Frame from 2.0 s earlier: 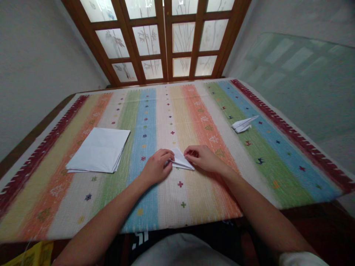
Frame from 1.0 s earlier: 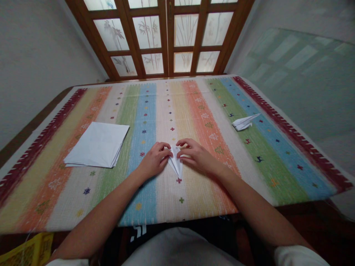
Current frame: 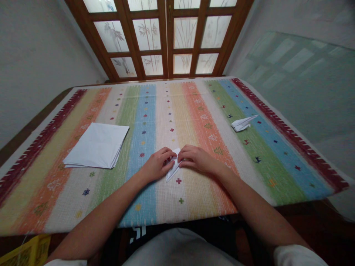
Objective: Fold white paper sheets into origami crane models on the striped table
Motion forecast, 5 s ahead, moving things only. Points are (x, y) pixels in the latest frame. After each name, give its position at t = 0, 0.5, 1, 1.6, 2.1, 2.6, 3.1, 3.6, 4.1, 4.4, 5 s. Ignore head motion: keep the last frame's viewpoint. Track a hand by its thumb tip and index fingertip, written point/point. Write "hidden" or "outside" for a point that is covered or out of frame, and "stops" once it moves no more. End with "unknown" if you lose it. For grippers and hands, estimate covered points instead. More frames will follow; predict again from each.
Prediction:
white folded origami paper: (175, 164) (175, 159) (175, 154) (173, 150) (174, 151) (173, 148) (175, 154) (176, 143) (172, 152) (174, 157) (175, 159)
left hand: (173, 161)/(177, 159) (160, 161)/(175, 152) (170, 153)/(170, 153) (171, 156)/(166, 146) (170, 155)/(167, 143) (167, 154)/(170, 152) (171, 157)/(171, 150) (172, 156)/(175, 150) (169, 154)/(170, 149) (168, 155)/(165, 138) (170, 161)/(168, 152)
right hand: (178, 164)/(178, 165) (181, 150)/(182, 151) (181, 149)/(180, 149) (180, 152)/(178, 144) (179, 154)/(176, 141) (181, 153)/(180, 154) (178, 156)/(181, 149) (183, 153)/(182, 152) (179, 153)/(175, 146) (179, 153)/(176, 150) (180, 154)/(176, 152)

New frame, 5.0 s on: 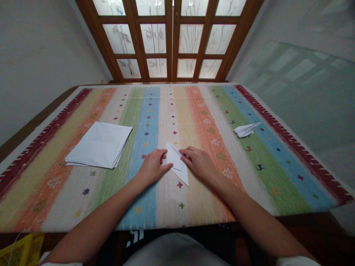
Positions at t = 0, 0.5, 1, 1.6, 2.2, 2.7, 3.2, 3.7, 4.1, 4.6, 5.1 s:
left hand: (171, 164)/(170, 154) (166, 167)/(174, 166) (171, 166)/(174, 165) (172, 168)/(176, 169) (175, 174)/(172, 173) (174, 169)/(171, 170) (174, 163)/(171, 164) (174, 165)/(177, 160) (174, 164)/(179, 158) (175, 163)/(176, 164) (173, 164)/(176, 162)
right hand: (182, 157)/(178, 155) (190, 161)/(186, 166) (183, 166)/(179, 161) (184, 170)/(180, 172) (185, 164)/(182, 166) (184, 169)/(184, 169) (184, 165)/(183, 158) (184, 159)/(181, 156) (183, 160)/(181, 162) (187, 163)/(185, 166) (194, 165)/(191, 166)

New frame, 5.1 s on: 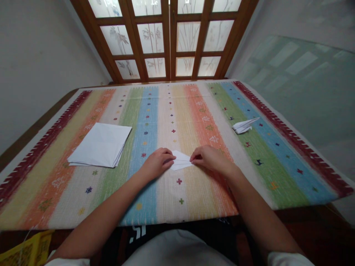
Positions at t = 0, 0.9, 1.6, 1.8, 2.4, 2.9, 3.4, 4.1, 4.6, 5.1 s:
left hand: (173, 162)/(176, 160) (171, 163)/(172, 161) (173, 160)/(169, 159) (174, 161)/(174, 153) (176, 172)/(173, 166) (175, 163)/(173, 165) (174, 161)/(176, 162) (174, 161)/(179, 156) (175, 161)/(178, 159) (174, 163)/(176, 163)
right hand: (194, 162)/(191, 163) (183, 161)/(183, 157) (183, 161)/(183, 161) (182, 156)/(183, 160) (184, 167)/(185, 168) (185, 162)/(186, 163) (184, 158)/(183, 156) (184, 159)/(181, 160) (190, 160)/(187, 161) (187, 160)/(189, 162)

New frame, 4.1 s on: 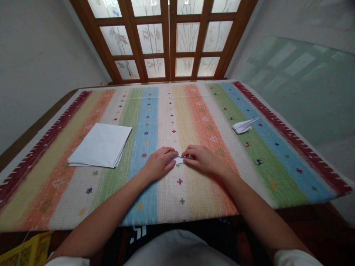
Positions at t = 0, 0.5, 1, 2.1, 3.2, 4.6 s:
white folded origami paper: (179, 160) (181, 159) (181, 159) (172, 144) (174, 148) (174, 153)
left hand: (174, 161)/(179, 156) (175, 161)/(178, 159) (174, 163)/(176, 163) (170, 148)/(163, 153) (175, 151)/(174, 152) (177, 156)/(176, 154)
right hand: (184, 159)/(181, 160) (190, 160)/(187, 161) (187, 160)/(189, 162) (179, 155)/(181, 153) (177, 149)/(178, 150) (176, 158)/(177, 153)

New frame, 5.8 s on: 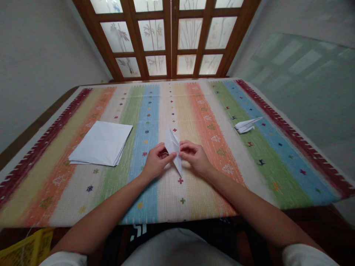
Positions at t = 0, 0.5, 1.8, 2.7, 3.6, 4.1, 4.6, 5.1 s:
white folded origami paper: (174, 149) (173, 150) (177, 156) (177, 158) (176, 155) (176, 156) (175, 157) (176, 150)
left hand: (177, 154)/(174, 153) (174, 151)/(168, 148) (175, 153)/(170, 147) (174, 153)/(172, 152) (173, 154)/(172, 153) (178, 156)/(165, 143) (176, 152)/(161, 148) (175, 152)/(174, 151)
right hand: (177, 154)/(179, 153) (174, 155)/(179, 151) (178, 152)/(181, 149) (178, 151)/(178, 152) (178, 153)/(177, 150) (178, 154)/(177, 143) (174, 155)/(178, 156) (174, 156)/(174, 153)

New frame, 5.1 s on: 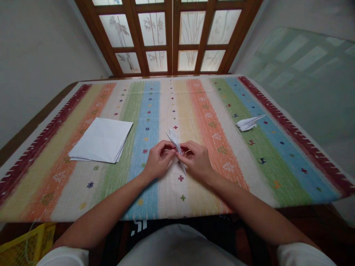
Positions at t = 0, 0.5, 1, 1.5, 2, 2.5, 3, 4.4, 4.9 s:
white folded origami paper: (176, 147) (173, 150) (172, 155) (176, 147) (176, 147) (178, 144) (172, 149) (177, 155) (175, 154)
left hand: (176, 150)/(175, 149) (171, 146)/(169, 144) (173, 145)/(170, 147) (175, 147)/(174, 146) (178, 154)/(174, 149) (178, 151)/(170, 153) (169, 150)/(171, 147) (177, 157)/(177, 151) (175, 155)/(175, 149)
right hand: (175, 153)/(175, 150) (179, 156)/(169, 152) (174, 160)/(171, 160) (176, 153)/(183, 143) (174, 154)/(174, 153) (177, 150)/(178, 149) (182, 147)/(179, 146) stops

